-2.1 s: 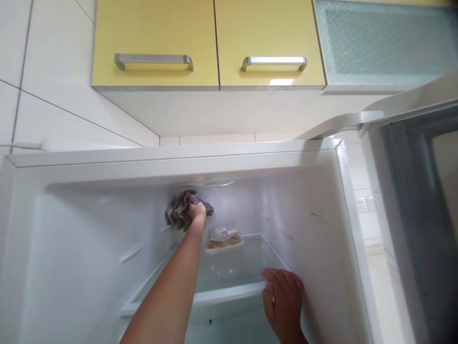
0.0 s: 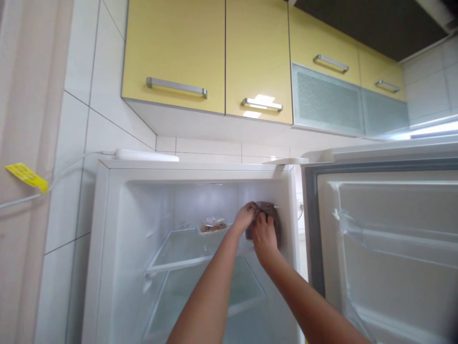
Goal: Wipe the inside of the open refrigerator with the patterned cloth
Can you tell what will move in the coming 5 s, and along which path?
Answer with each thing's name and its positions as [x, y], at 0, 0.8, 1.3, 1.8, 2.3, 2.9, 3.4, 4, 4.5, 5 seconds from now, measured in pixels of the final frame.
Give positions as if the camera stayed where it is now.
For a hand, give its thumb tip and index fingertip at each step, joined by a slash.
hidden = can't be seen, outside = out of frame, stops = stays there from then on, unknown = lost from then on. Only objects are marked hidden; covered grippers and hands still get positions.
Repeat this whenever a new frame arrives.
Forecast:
brown patterned cloth: [265, 219] [250, 216] [246, 218] [257, 223] [257, 209] [242, 197] [246, 203] [262, 203] [255, 198] [242, 195]
right hand: [256, 229]/[249, 221] [238, 223]/[236, 218] [238, 225]/[234, 222] [252, 232]/[246, 224] [249, 212]/[248, 204] [236, 200]/[235, 200] [241, 211]/[238, 206] [253, 212]/[252, 204] [248, 203]/[247, 198] [237, 202]/[235, 197]

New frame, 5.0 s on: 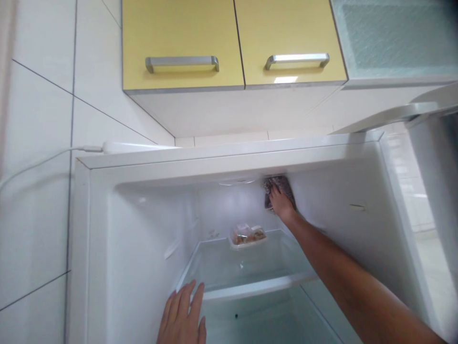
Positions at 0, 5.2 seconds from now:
brown patterned cloth: [278, 192] [201, 196]
left hand: [195, 315]/[204, 289] [204, 309]/[202, 277]
right hand: [273, 201]/[268, 195] [211, 177]/[201, 174]

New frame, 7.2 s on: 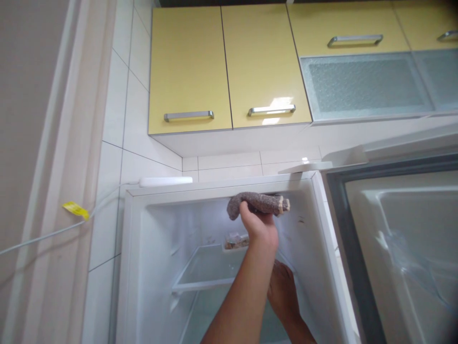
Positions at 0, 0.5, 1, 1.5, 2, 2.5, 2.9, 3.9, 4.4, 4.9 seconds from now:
brown patterned cloth: hidden hidden [207, 204] [258, 200] [241, 203] [213, 208] [175, 214] [260, 201] [215, 204] [198, 208]

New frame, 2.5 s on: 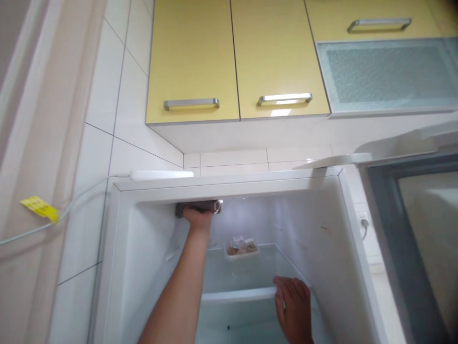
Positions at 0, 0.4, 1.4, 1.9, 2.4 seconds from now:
brown patterned cloth: [216, 207] [170, 214] [268, 201] [217, 203] [199, 208]

